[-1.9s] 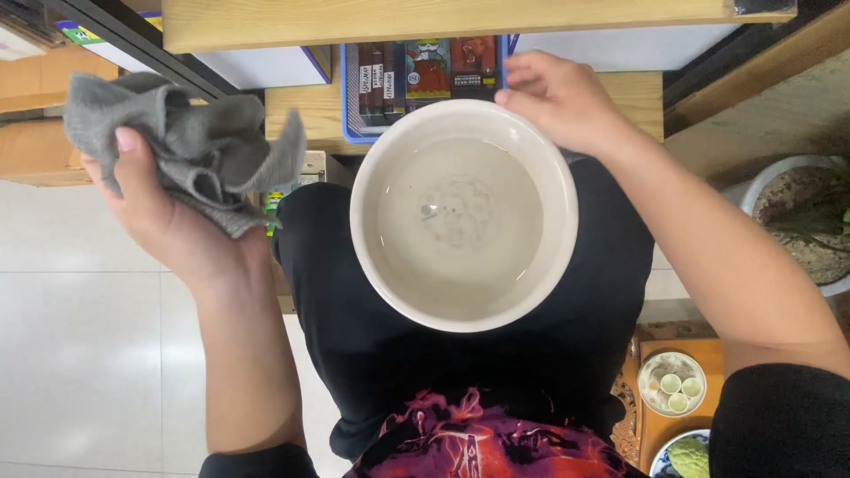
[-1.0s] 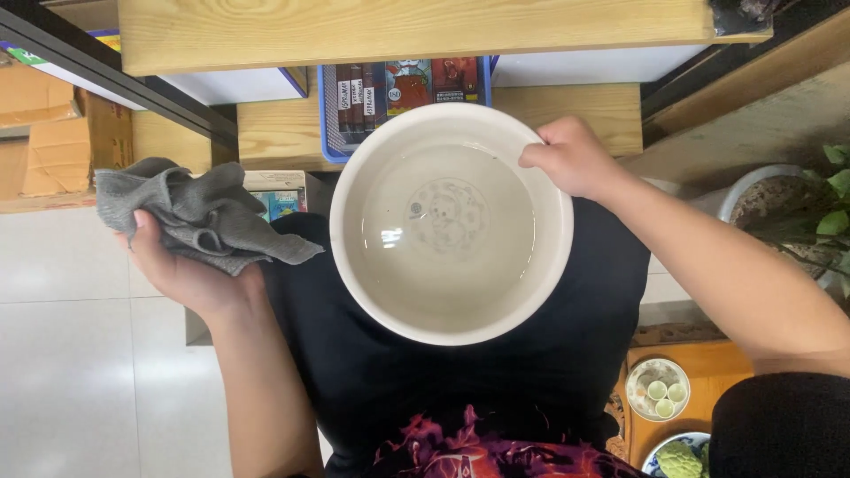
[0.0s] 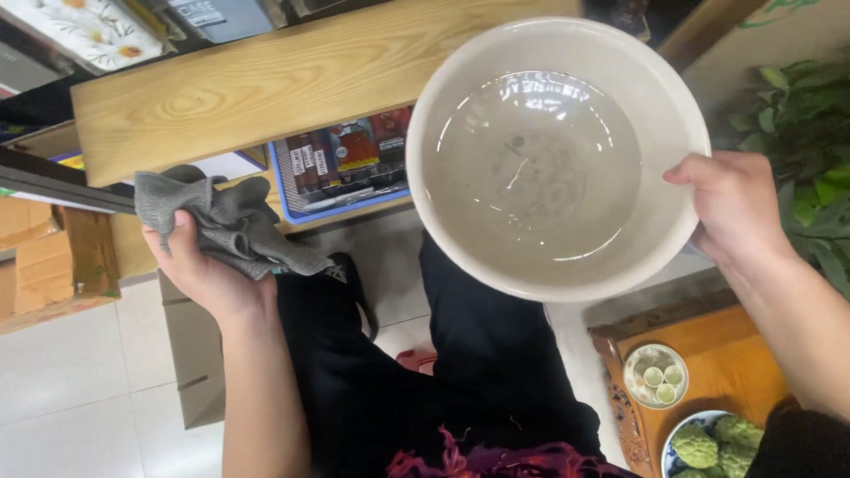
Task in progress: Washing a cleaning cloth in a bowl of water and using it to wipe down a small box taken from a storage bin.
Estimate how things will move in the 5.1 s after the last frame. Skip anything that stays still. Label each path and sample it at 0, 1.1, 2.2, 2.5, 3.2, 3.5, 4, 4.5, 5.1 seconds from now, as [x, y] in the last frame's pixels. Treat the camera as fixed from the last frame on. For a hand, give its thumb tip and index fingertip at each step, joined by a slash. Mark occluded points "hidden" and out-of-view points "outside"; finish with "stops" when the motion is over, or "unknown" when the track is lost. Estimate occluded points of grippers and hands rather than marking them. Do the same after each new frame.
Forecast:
grey cleaning cloth: [223, 223] [295, 209] [324, 189] [332, 210] [340, 144] [371, 113] [386, 120] [389, 113] [328, 121]
white bowl: [558, 159] [605, 224] [523, 163] stops
left hand: [184, 216]/[165, 196] [275, 200]/[255, 183] [301, 185]/[291, 167] [321, 201]/[309, 172] [322, 148]/[309, 120] [313, 141]/[311, 150] [279, 123]/[298, 138] [295, 151]/[296, 150] [240, 137]/[211, 135]
right hand: [670, 177]/[680, 182] [604, 298]/[610, 296] [604, 253]/[596, 254] [581, 194]/[561, 184] [394, 92]/[374, 79] [422, 67]/[408, 56] [440, 21]/[444, 33] [441, 31]/[460, 40] [442, 47]/[442, 43]

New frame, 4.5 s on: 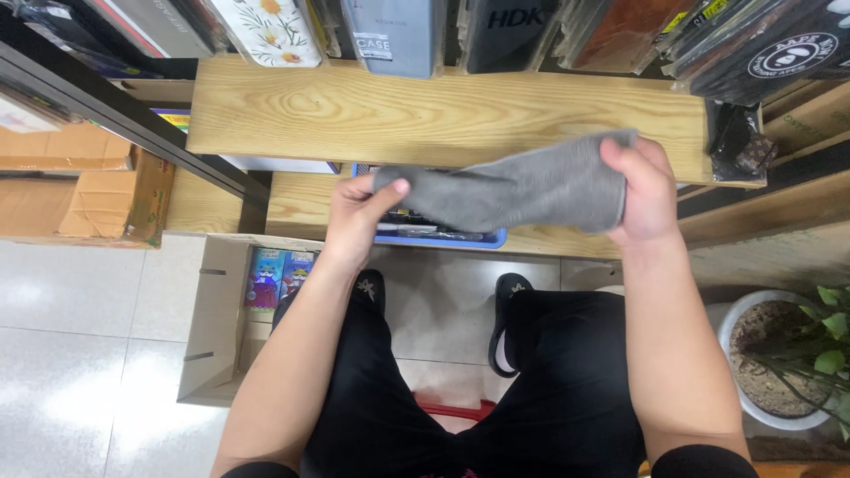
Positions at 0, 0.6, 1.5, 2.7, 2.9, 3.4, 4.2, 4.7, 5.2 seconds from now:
grey cleaning cloth: [511, 190] [454, 181] [470, 170] [475, 128] [476, 130] [476, 126] [480, 141] [471, 142] [472, 140]
left hand: [402, 189]/[402, 188] [363, 167]/[338, 157] [344, 96]/[349, 98] [403, 88]/[398, 102] [401, 97]/[393, 85] [403, 106]/[404, 94] [394, 141]/[386, 112] [375, 122]/[362, 107] [368, 116]/[356, 95]
right hand: [599, 138]/[614, 152] [592, 151]/[593, 148] [614, 117]/[605, 120] [552, 98]/[552, 98] [548, 104]/[549, 81] [558, 108]/[556, 103] [578, 136]/[587, 112] [585, 128]/[597, 114] [586, 127]/[599, 116]

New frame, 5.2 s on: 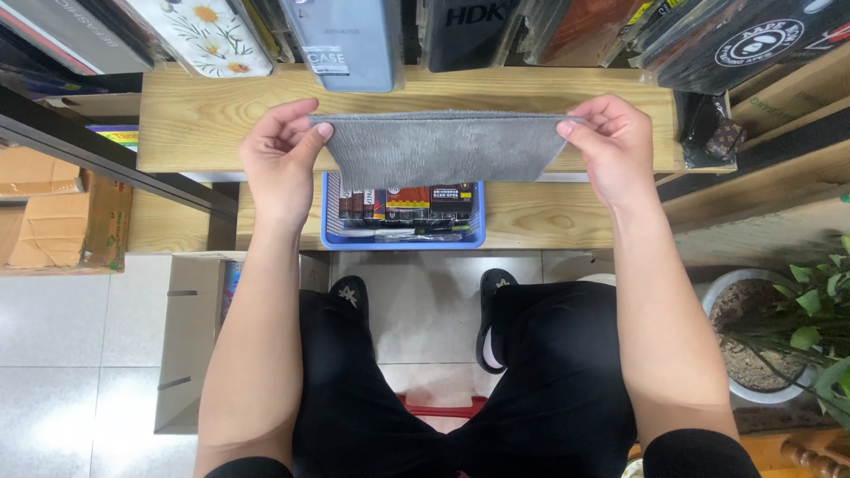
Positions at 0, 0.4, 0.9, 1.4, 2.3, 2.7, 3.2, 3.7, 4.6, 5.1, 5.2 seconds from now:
grey cleaning cloth: [441, 146] [438, 151] [447, 140] [445, 130] [447, 124] [441, 124] [446, 148] [437, 198] [433, 229] [435, 238] [439, 247]
left hand: [330, 127]/[314, 105] [331, 131]/[316, 120] [348, 106]/[343, 91] [357, 90]/[348, 83] [421, 129]/[385, 96] [387, 178]/[382, 121] [367, 178]/[369, 169] [344, 178]/[348, 184] [441, 229]/[429, 212] [435, 243]/[435, 227] [436, 254]/[441, 241]
right hand: [557, 126]/[570, 114] [558, 124]/[570, 116] [540, 113]/[550, 107] [528, 90]/[528, 75] [479, 120]/[498, 81] [493, 178]/[489, 121] [530, 177]/[518, 167] [534, 164]/[531, 165] [454, 224]/[444, 213] [453, 243]/[448, 217] [445, 252]/[446, 214]

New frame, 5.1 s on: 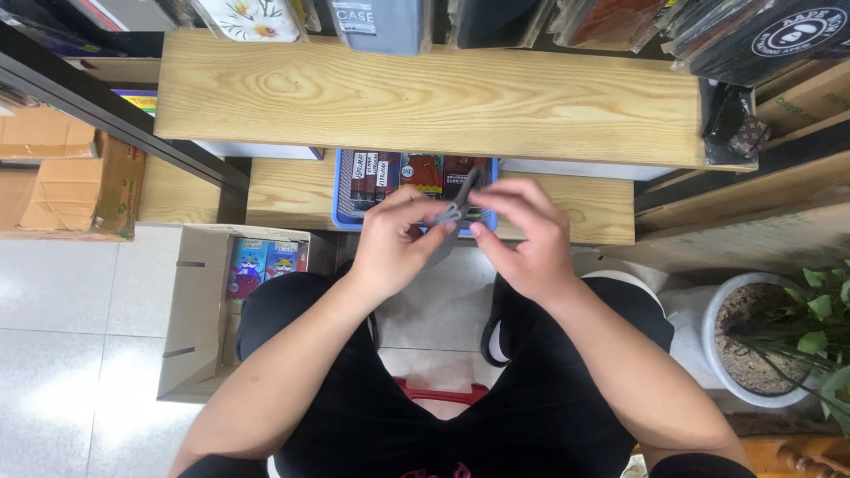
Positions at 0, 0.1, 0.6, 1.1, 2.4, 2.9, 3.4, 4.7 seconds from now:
grey cleaning cloth: [453, 218] [456, 227] [440, 225] [471, 265] [545, 169] [577, 149] [565, 153] [485, 216]
small teal box with panda picture: [422, 173] [422, 173] [422, 173] [422, 173] [422, 173] [432, 174] [440, 201] [465, 296]
left hand: [451, 223]/[453, 207] [452, 235]/[458, 221] [410, 204]/[415, 198] [465, 279]/[459, 251] [433, 211]/[417, 206] [427, 182]/[400, 168] [444, 211]/[432, 208] [455, 266]/[474, 223]
right hand: [471, 223]/[468, 196] [462, 232]/[466, 193] [489, 225]/[489, 220] [465, 259]/[465, 251] [582, 133]/[570, 144] [614, 122]/[602, 132] [606, 134]/[579, 135] [462, 280]/[468, 204]

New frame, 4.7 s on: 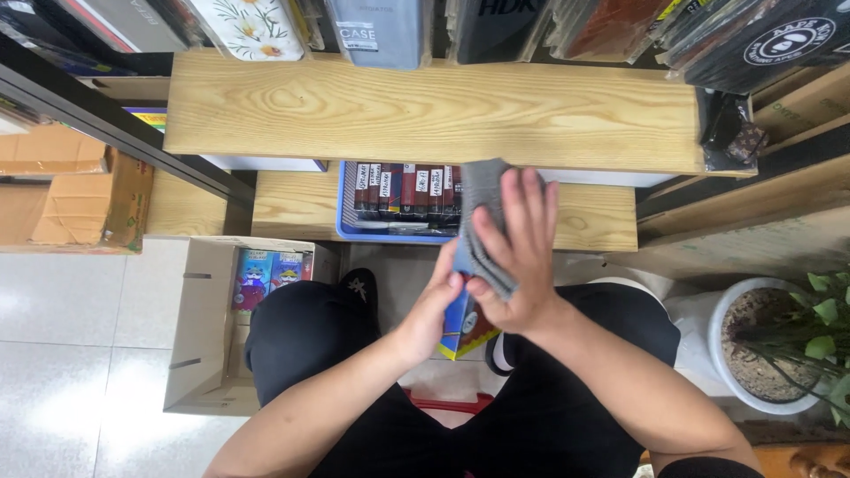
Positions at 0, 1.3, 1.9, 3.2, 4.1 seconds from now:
grey cleaning cloth: [489, 223] [526, 240] [533, 235] [527, 287] [463, 288]
small teal box with panda picture: [470, 303] [498, 285] [500, 278] [482, 304] [390, 224]
left hand: [460, 273]/[478, 230] [489, 307]/[501, 244] [482, 336]/[499, 250] [490, 327]/[497, 247] [353, 210]/[389, 194]
right hand: [467, 286]/[472, 211] [544, 281]/[509, 212] [562, 272]/[517, 211] [565, 346]/[505, 266] [474, 341]/[458, 261]

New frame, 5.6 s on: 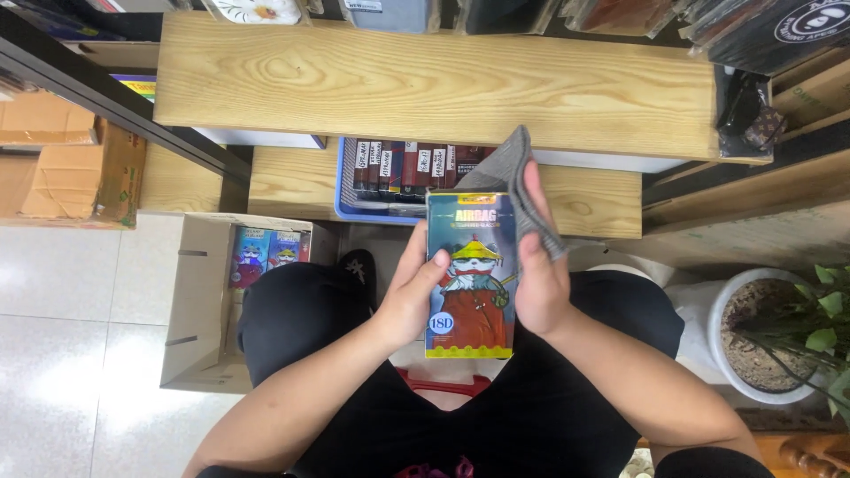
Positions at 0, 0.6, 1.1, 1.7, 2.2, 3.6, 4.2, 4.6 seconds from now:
grey cleaning cloth: [515, 186] [434, 277] [473, 222] [429, 289] [465, 230] [484, 230] [501, 220] [422, 331]
small teal box with panda picture: [470, 275] [412, 215] [457, 295] [393, 223] [446, 290] [470, 305] [448, 284] [396, 235]
left hand: [450, 251]/[464, 218] [345, 193]/[415, 187] [437, 232]/[476, 217] [344, 171]/[409, 185] [437, 225]/[466, 203] [460, 263]/[488, 237] [433, 250]/[432, 206] [368, 210]/[355, 167]
right hand: [529, 239]/[527, 172] [409, 362]/[381, 305] [450, 284]/[439, 218] [450, 362]/[407, 285] [444, 287]/[434, 222] [493, 262]/[483, 185] [538, 222]/[495, 184] [456, 421]/[405, 340]

